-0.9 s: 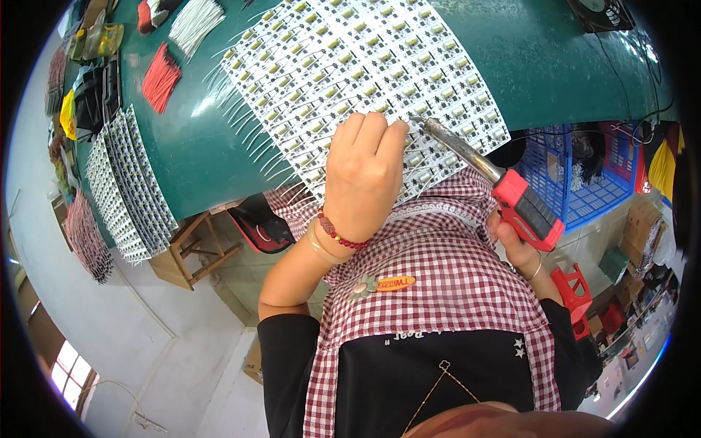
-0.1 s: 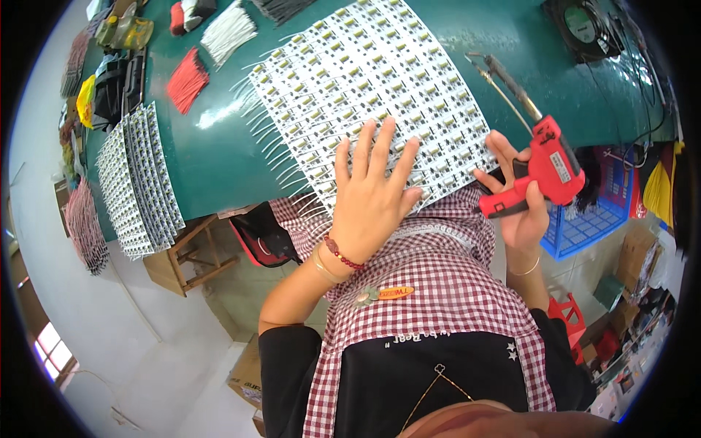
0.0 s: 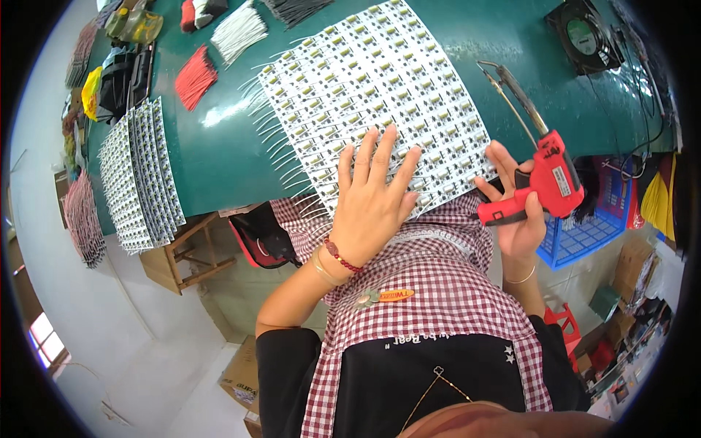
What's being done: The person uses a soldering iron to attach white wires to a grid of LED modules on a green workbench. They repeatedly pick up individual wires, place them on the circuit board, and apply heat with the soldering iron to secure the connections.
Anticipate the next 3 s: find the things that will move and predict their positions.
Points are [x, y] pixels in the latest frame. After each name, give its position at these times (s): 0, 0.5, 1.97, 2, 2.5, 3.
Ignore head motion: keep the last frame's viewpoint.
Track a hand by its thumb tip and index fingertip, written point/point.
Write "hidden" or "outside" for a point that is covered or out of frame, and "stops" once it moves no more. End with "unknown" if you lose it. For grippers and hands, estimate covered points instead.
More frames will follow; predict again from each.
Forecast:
red soldering gun: [550, 166] [548, 180] [584, 169] [581, 163] [522, 139] [519, 144]
white LED circuit board panel: [370, 113] [365, 129] [378, 139] stops
small bunch of white wires: hidden outside [431, 70] [431, 83] [476, 206] [471, 204]
left hand: [408, 195]/[415, 152] [380, 177]/[380, 129] [410, 53]/[412, 53] [412, 75]/[415, 77] [456, 202]/[461, 197] [453, 202]/[458, 199]
right hand: [532, 193]/[520, 163] [536, 204]/[521, 176] [563, 188]/[553, 156] [559, 185]/[549, 152] [485, 179]/[492, 148] [477, 188]/[485, 158]

